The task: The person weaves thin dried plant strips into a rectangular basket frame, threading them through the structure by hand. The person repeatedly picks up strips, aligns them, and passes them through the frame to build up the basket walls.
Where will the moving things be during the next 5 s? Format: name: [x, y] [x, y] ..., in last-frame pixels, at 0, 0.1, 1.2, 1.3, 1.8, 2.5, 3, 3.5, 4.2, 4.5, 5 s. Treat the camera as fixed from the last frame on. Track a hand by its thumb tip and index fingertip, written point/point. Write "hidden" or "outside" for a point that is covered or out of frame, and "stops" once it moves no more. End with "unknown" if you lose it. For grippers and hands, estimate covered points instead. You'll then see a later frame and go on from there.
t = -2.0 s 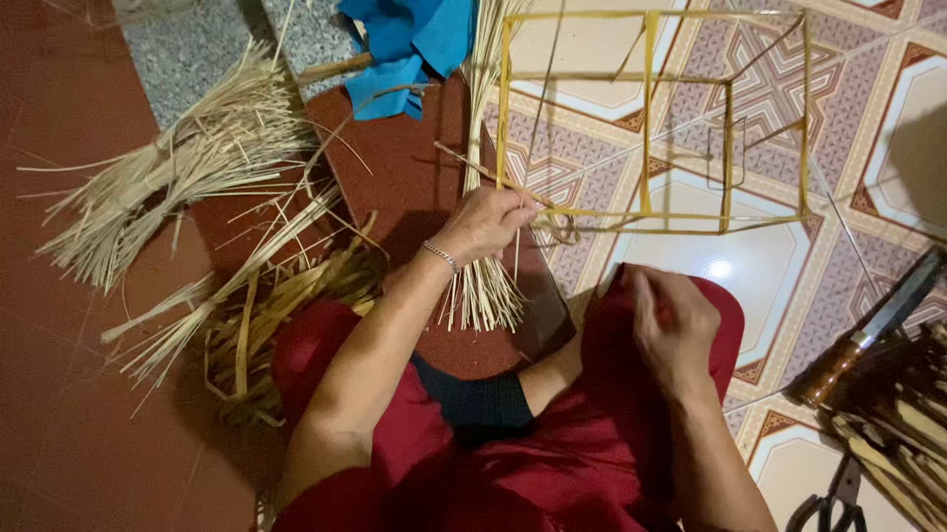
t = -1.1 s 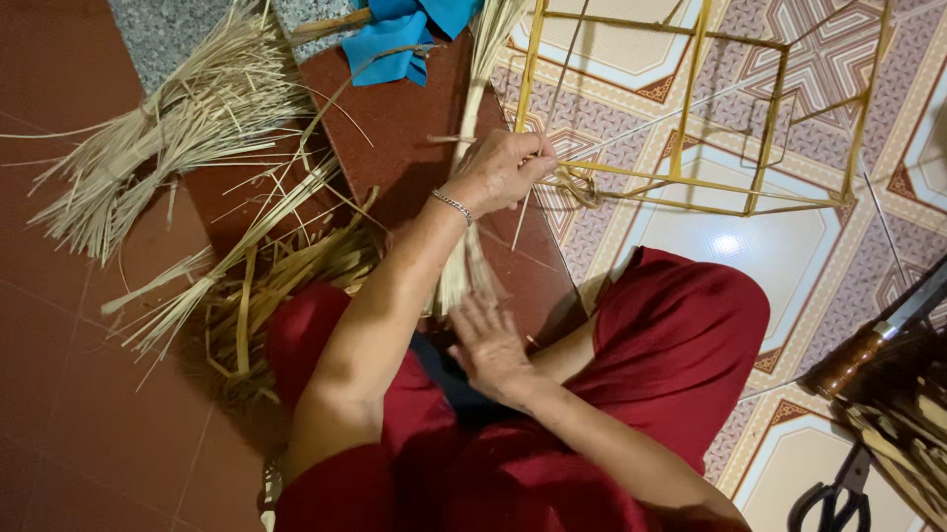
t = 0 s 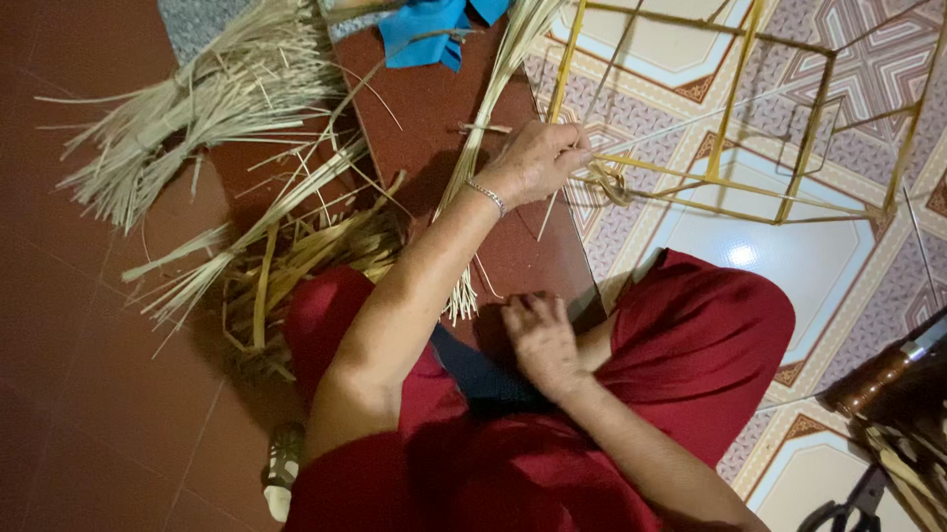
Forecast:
yellow rectangular basket frame: [735, 92] [736, 94] [738, 80] [737, 83] [725, 71] [716, 81] stops
long tied bundle of pale strips: [476, 133] [476, 133] [476, 133] [476, 133] [476, 133] [476, 133] [476, 133] [478, 109] [488, 105] [493, 98] [522, 96]
flat tan weaving strip: [607, 183] [608, 184] [592, 188] [643, 183] [686, 29] [579, 137] [588, 133] [587, 147] stops
thin pale strip: hidden hidden hidden hidden hidden hidden hidden hidden hidden [472, 177] [402, 248]
left hand: [589, 152]/[585, 150] [588, 154]/[585, 154] [557, 170]/[577, 140] [563, 174]/[582, 138] [571, 168]/[580, 159] [516, 154]/[530, 109] [429, 194]/[427, 201] [446, 189]/[440, 196] [472, 194]/[466, 201] [461, 229]/[456, 239] [325, 405]/[322, 407]
right hand: [523, 329]/[516, 300] [541, 313]/[539, 294] [674, 154]/[643, 171] [706, 125]/[673, 132] outside/[660, 35] [574, 204]/[576, 206] [585, 197]/[584, 200] [488, 253]/[500, 230] [484, 227]/[485, 226] [500, 213]/[489, 220] [510, 206]/[502, 213]

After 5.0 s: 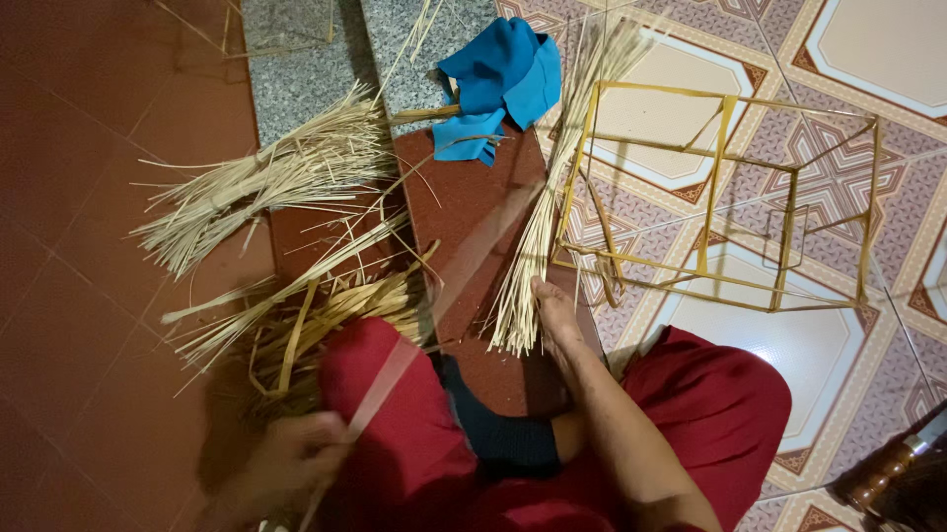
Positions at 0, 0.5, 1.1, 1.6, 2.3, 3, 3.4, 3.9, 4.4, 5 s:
flat tan weaving strip: [607, 235] [607, 235] [609, 268] [628, 284] [747, 240] [706, 183] [654, 131] [647, 111] [589, 199] [587, 229]
thin pale strip: [436, 310] [301, 161] [577, 129] [576, 137] [576, 124] [585, 131] [572, 133] [567, 144] [572, 124] [542, 124]
left hand: [349, 454]/[346, 456] [414, 271]/[408, 265] [614, 210]/[608, 208] [607, 226]/[600, 225] [602, 225]/[603, 226] [604, 228]/[592, 234] [604, 240]/[609, 234] [598, 236]/[599, 239] [600, 238]/[600, 236] [600, 234]/[611, 230]
right hand: [536, 281]/[528, 287] [552, 304]/[561, 298] [611, 305]/[611, 307] [658, 276]/[647, 286] [773, 187]/[729, 215] [729, 137]/[695, 165] [708, 145]/[655, 174] [594, 269]/[597, 265] [596, 269]/[604, 265] [590, 274]/[587, 276]

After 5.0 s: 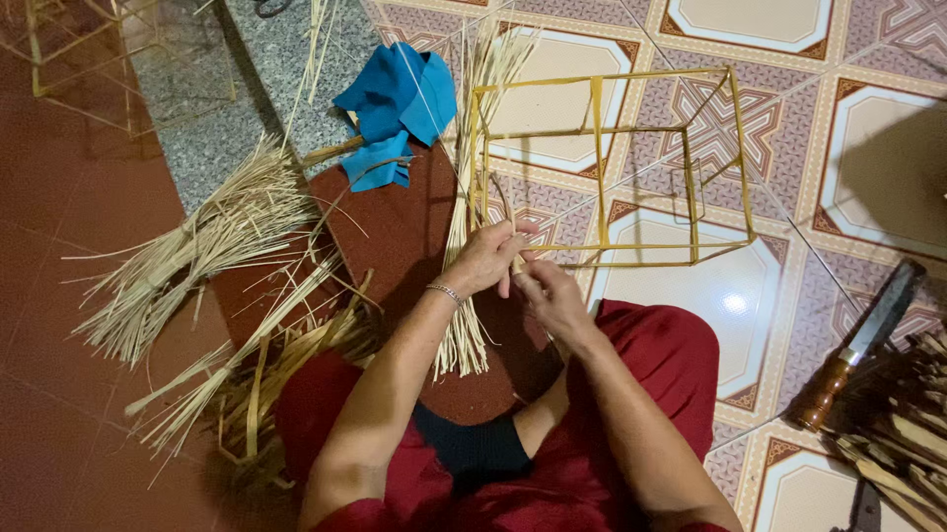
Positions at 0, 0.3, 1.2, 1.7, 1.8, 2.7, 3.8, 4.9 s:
flat tan weaving strip: [513, 236] [563, 274] [650, 204] [578, 222] [568, 240] [584, 220] [571, 268] [569, 273]
left hand: [521, 240]/[533, 234] [523, 265]/[528, 236] [528, 257]/[531, 244] [526, 254]/[531, 257] [524, 254]/[530, 255] [528, 252]/[534, 255] [434, 303]/[431, 314] [203, 510]/[210, 491]
right hand: [526, 279]/[524, 282] [555, 277]/[566, 270] [553, 214]/[581, 216] [551, 276]/[551, 258] [544, 290]/[547, 277] [558, 244]/[569, 250] [541, 299]/[549, 290] [468, 298]/[477, 300]

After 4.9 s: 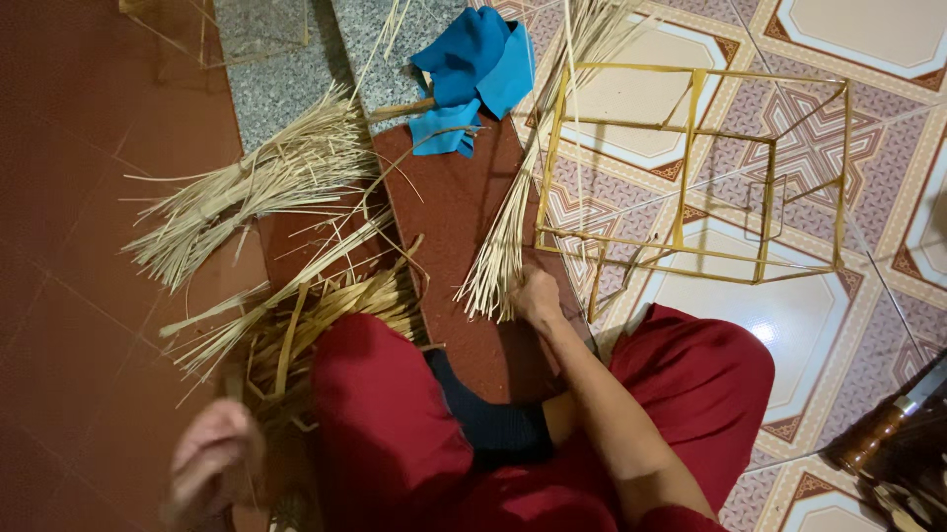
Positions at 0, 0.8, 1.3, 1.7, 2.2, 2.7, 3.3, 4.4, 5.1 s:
flat tan weaving strip: [601, 273] [601, 273] [601, 273] [645, 252] [675, 227] [636, 166] [606, 140] [576, 170] [598, 257]
thin pale strip: [254, 443] [579, 95] [543, 117] [543, 117] [546, 115] [544, 116] [539, 119] [561, 156] [555, 159]
left hand: [243, 435]/[252, 418] [604, 174]/[605, 169] [596, 212]/[591, 213] [600, 199]/[598, 198] [602, 214]/[601, 212] [605, 226]/[603, 217] [600, 224]/[602, 221] [600, 214]/[596, 217] [596, 220]/[607, 211]
right hand: [508, 275]/[516, 278] [592, 282]/[602, 274] [595, 264]/[593, 260] [600, 275]/[610, 263] [671, 224]/[657, 238] [691, 129]/[634, 137] [593, 252]/[602, 235] [588, 253]/[594, 251] [605, 263]/[602, 264]

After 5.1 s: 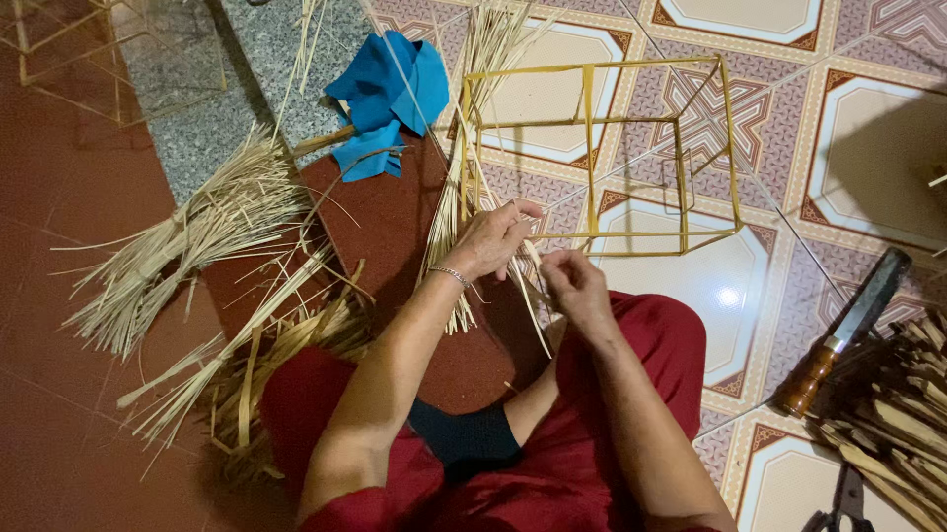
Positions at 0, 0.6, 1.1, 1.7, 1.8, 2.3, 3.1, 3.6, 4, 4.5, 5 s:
long tied bundle of pale strips: [454, 171] [454, 171] [454, 171] [454, 171] [454, 171] [454, 171] [454, 171] [463, 177] [456, 189] [471, 183] [455, 184]
flat tan weaving strip: [530, 263] [539, 263] [556, 210] [561, 251] [567, 230] [554, 224] [540, 263] stops
thin pale strip: [481, 174] [477, 164] [477, 165] [477, 165] [478, 164] [477, 162] [481, 191] stops
thin pale strip: hidden hidden hidden hidden hidden hidden hidden hidden [442, 257] [367, 317] [273, 318]
left hand: [527, 227]/[538, 217] [525, 239]/[528, 221] [524, 246]/[537, 238] [520, 244]/[536, 213] [521, 241]/[538, 209] [531, 237]/[543, 235] [423, 246]/[427, 241] [427, 281]/[426, 294] [425, 308]/[427, 309] [290, 465]/[277, 468] [313, 387]/[324, 383]
right hand: [546, 265]/[544, 267] [546, 243]/[558, 246] [552, 199]/[565, 181] [562, 256]/[575, 244] [580, 226]/[585, 220] [558, 192]/[566, 192] [546, 278]/[550, 274] [501, 318]/[502, 304] [467, 303]/[480, 268] [469, 277]/[478, 264] [461, 289]/[468, 270]

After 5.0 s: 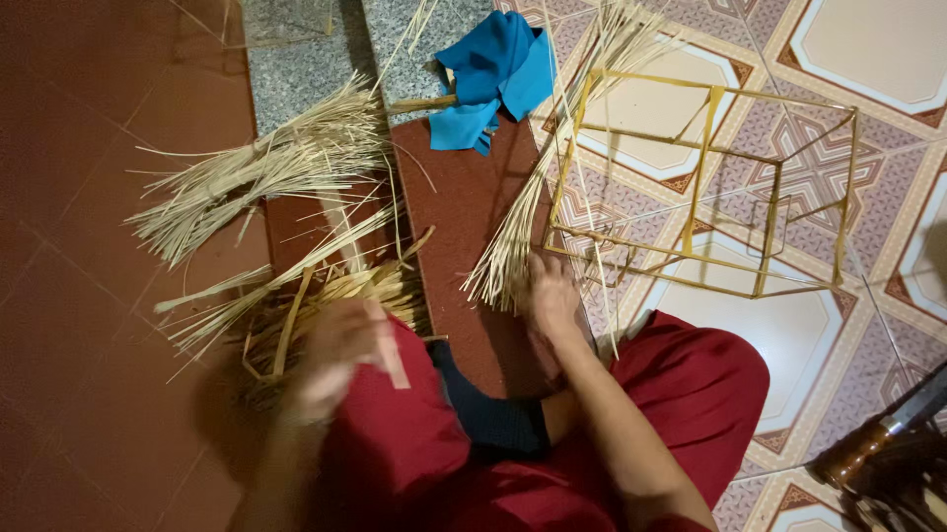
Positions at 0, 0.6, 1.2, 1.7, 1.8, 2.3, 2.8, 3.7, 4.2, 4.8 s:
flat tan weaving strip: [626, 263] [626, 263] [626, 263] [626, 263] [626, 263] [626, 263] [626, 263] [650, 265] [661, 257] [700, 183]
thin pale strip: [352, 259] [503, 245] [464, 235] [443, 223] [415, 215] [191, 236] [361, 82] [571, 112] [581, 117] [590, 108]
fine curled fiber sliver: hidden hidden hidden [516, 330] [518, 301] [507, 364] [539, 335] stops
left hand: [378, 333]/[385, 333] [505, 314]/[503, 312] [476, 257]/[478, 255] [455, 247]/[454, 243] [429, 240]/[429, 235] [193, 229]/[197, 219] [562, 186]/[562, 176] [631, 207]/[626, 209] [631, 220]/[631, 218] [623, 234]/[631, 223]
right hand: [519, 274]/[530, 257] [516, 310]/[514, 309] [525, 301]/[523, 304] [532, 302]/[533, 306] [542, 296]/[544, 304] [516, 325]/[509, 317] [618, 287]/[630, 274] [623, 265]/[627, 265] [653, 268]/[654, 279] [718, 162]/[669, 175]

